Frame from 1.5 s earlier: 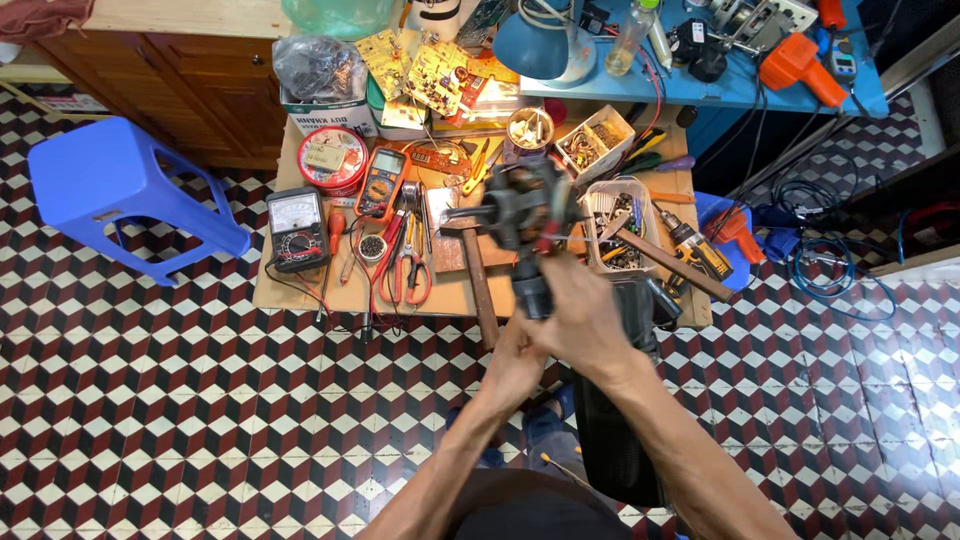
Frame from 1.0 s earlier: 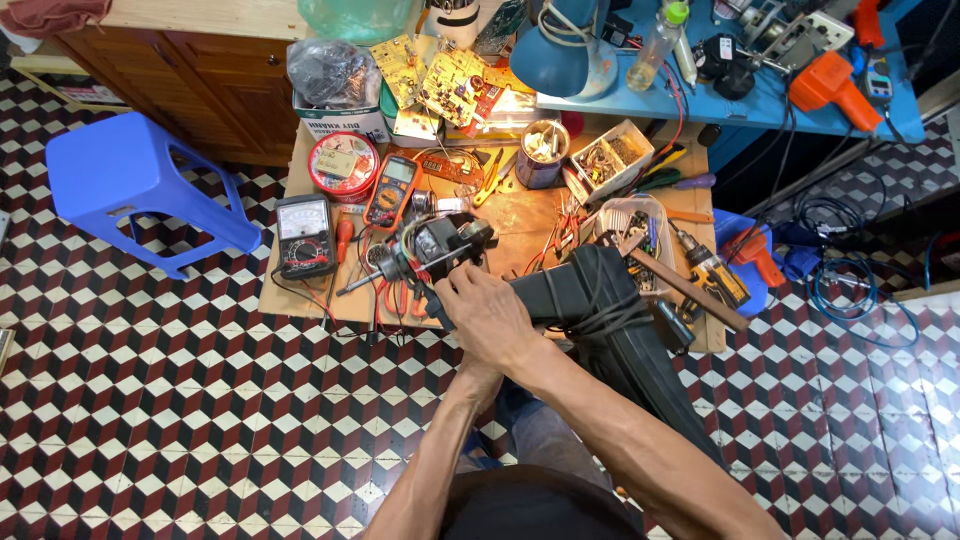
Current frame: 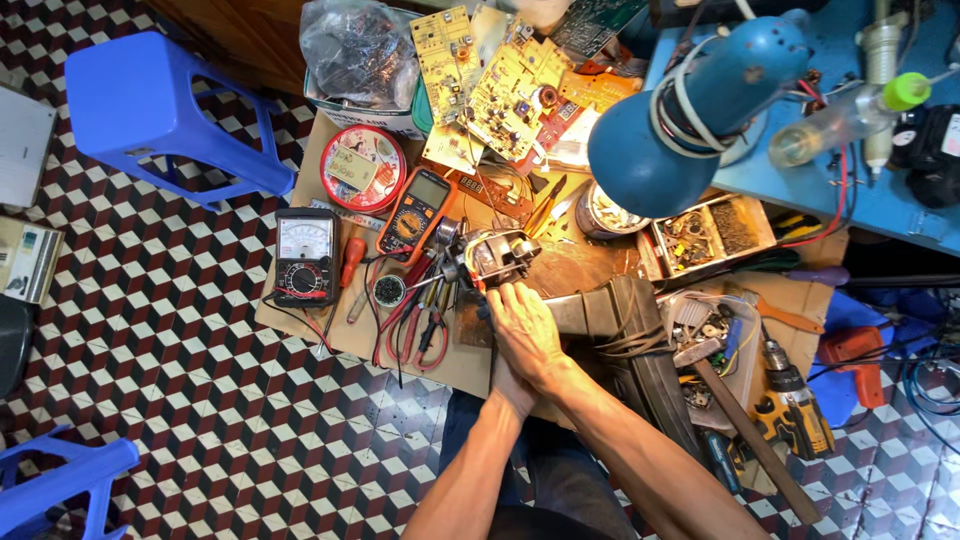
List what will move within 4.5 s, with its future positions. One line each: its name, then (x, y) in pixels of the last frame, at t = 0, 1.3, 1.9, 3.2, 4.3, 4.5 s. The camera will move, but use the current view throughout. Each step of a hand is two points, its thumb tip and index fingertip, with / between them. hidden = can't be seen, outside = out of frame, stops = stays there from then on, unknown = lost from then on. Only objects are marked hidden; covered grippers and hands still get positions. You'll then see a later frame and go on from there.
dark fan stand with exposed motor: (593, 312) (598, 335) stops
power cord with plug: (636, 339) (581, 372) (596, 341) (628, 356) stops
left hand: (512, 313)/(531, 297) (510, 356)/(509, 355) (581, 351)/(570, 340) (604, 348)/(592, 352) (602, 358)/(595, 348) (591, 352)/(578, 342)
right hand: (499, 318)/(493, 298) (582, 401)/(586, 366) (599, 360)/(601, 351) (655, 370)/(652, 361) (641, 362)/(646, 357) (647, 359)/(653, 355)

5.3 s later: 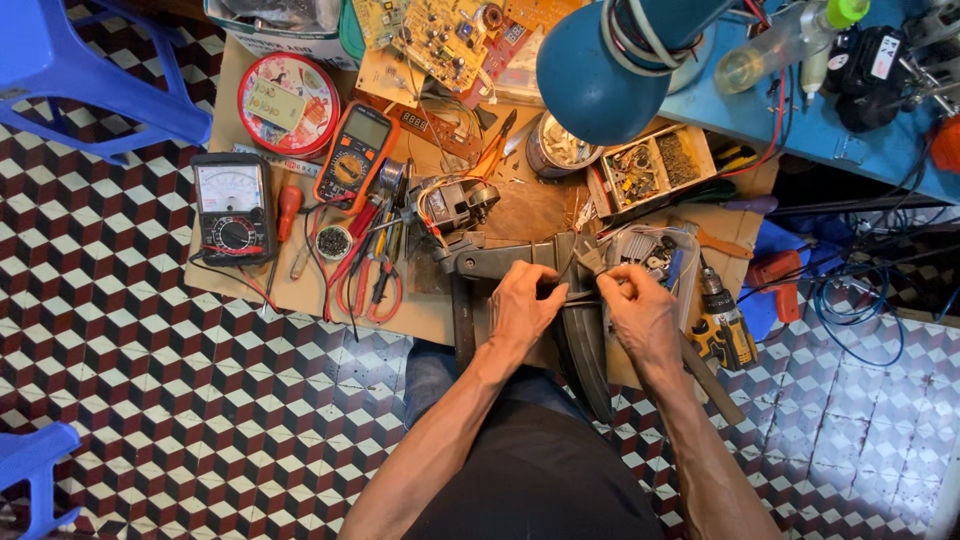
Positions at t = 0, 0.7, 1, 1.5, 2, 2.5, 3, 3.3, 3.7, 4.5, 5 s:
power cord with plug: (579, 279) (561, 278) (557, 270) (553, 270) (549, 287) (535, 288) (538, 283) (533, 284) (548, 282) (574, 291) (593, 269)
left hand: (558, 286)/(546, 275) (541, 271)/(526, 264) (532, 263)/(523, 263) (529, 266)/(520, 266) (533, 270)/(525, 276) (522, 275)/(518, 282) (524, 281)/(518, 284) (522, 273)/(511, 276) (547, 280)/(529, 255) (543, 276)/(533, 258) (584, 272)/(579, 252)
right hand: (601, 282)/(604, 282) (576, 285)/(583, 282) (570, 275)/(577, 272) (562, 261)/(564, 258) (557, 258)/(557, 249) (544, 269)/(540, 257) (542, 254)/(544, 249) (536, 258)/(533, 254) (540, 250)/(539, 228) (604, 281)/(598, 275) (621, 268)/(612, 262)

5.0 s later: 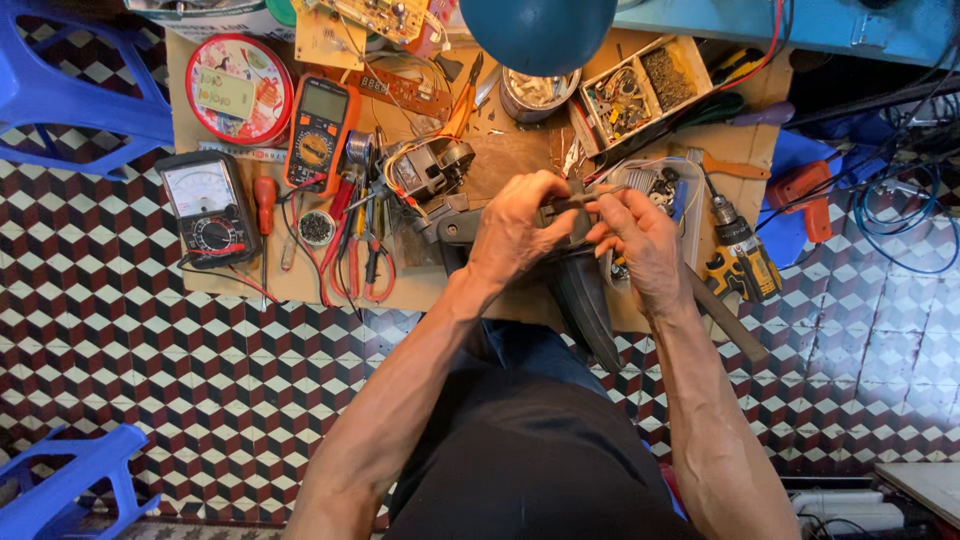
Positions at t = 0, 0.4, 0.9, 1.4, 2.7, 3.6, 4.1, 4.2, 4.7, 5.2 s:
power cord with plug: (578, 210) (607, 234) (580, 228) (578, 224) (567, 222) (549, 236) (534, 265) (537, 266) (564, 227) (564, 227)
left hand: (568, 215)/(558, 193) (535, 280)/(534, 277) (537, 254)/(534, 241) (521, 241)/(520, 241) (535, 201)/(531, 199) (487, 223)/(484, 196) (525, 328)/(513, 311) (530, 326)/(522, 307) (603, 318)/(593, 317) (838, 359)/(802, 363)
right hand: (609, 205)/(599, 199) (638, 198)/(636, 197) (608, 178)/(601, 169) (606, 184)/(608, 178) (592, 211)/(596, 206) (567, 254)/(585, 228) (555, 315)/(612, 256) (553, 314)/(610, 256) (740, 401)/(741, 373) (877, 344)/(868, 324)

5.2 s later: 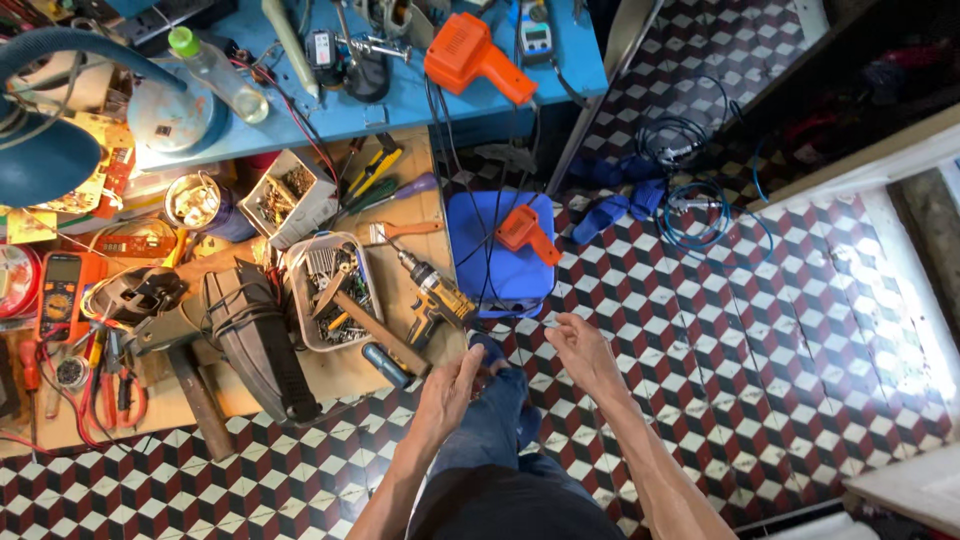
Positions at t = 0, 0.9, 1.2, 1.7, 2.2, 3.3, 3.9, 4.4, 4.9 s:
grey motor housing with green label: hidden hidden hidden hidden hidden outside (370, 258) (191, 506) (137, 494)
dark grey motor housing: hidden hidden hidden hidden hidden outside (391, 196) (195, 458) (145, 451)
round grey vented cover plate: hidden hidden hidden hidden hidden outside (386, 212) (195, 478) (152, 464)
left hand: (474, 350)/(483, 367) (437, 108)/(396, 101) (433, 28)/(391, 18) outside (465, 4)/(435, 12) (566, 94)/(550, 71) (437, 288)/(278, 237) (278, 499)/(105, 515) (205, 503)/(49, 496)
right hand: (549, 332)/(559, 318) (533, 103)/(533, 91) outside outside outside outside (460, 237)/(445, 206) (267, 473)/(238, 453) (170, 455)/(186, 436)

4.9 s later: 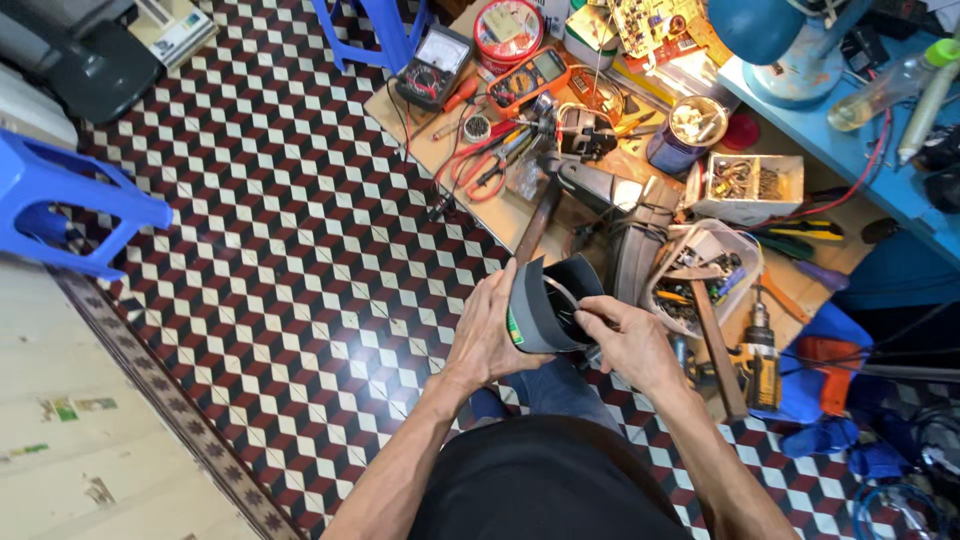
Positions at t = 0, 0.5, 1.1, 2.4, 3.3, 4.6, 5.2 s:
grey motor housing with green label: (531, 309) (555, 216) (545, 203) (525, 198) (520, 182) (538, 185) (529, 190)
dark grey motor housing: (567, 293) (593, 203) (593, 194) (549, 202) (543, 189) (566, 188) (580, 191)
round grey vented cover plate: (561, 305) (575, 239) (575, 196) (650, 221) (654, 225) (630, 217) (635, 189)
left hand: (548, 360)/(509, 258) (562, 270)/(547, 165) (545, 250)/(547, 143) (522, 244)/(522, 152) (514, 229)/(520, 136) (529, 220)/(535, 145) (533, 214)/(556, 168)
right hand: (584, 317)/(583, 307) (600, 236)/(603, 225) (598, 214)/(608, 187) (670, 232)/(670, 234) (671, 240)/(669, 239) (631, 241)/(642, 222) (576, 204)/(569, 206)

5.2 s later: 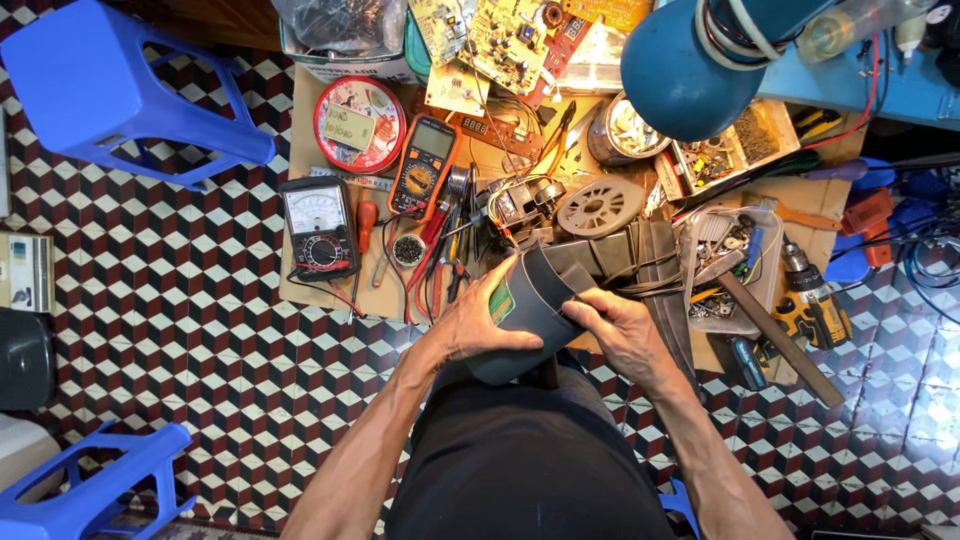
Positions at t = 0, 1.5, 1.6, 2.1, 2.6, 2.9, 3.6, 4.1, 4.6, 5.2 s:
grey motor housing with green label: (510, 315) (542, 286) (538, 286) (496, 289) (459, 265) (461, 289) (471, 289) (503, 270) (532, 262) (445, 212)
dark grey motor housing: (561, 282) (606, 310) (593, 315) (552, 324) (503, 287) (478, 279) (480, 293) (530, 311) (550, 327) (592, 371)
left hand: (535, 346)/(513, 252) (484, 264)/(506, 253) (476, 262)/(502, 254) (446, 246)/(470, 241) (405, 248)/(454, 233) (423, 268)/(466, 252) (439, 267)/(480, 261) (466, 242)/(501, 245) (486, 246)/(490, 227) (405, 188)/(433, 175)
right hand: (572, 311)/(562, 308) (562, 345)/(555, 343) (539, 353)/(535, 351) (501, 366)/(515, 362) (530, 310)/(545, 322) (514, 296)/(530, 323) (528, 305)/(542, 318) (570, 312)/(568, 327) (583, 322)/(575, 316) (660, 388)/(647, 356)

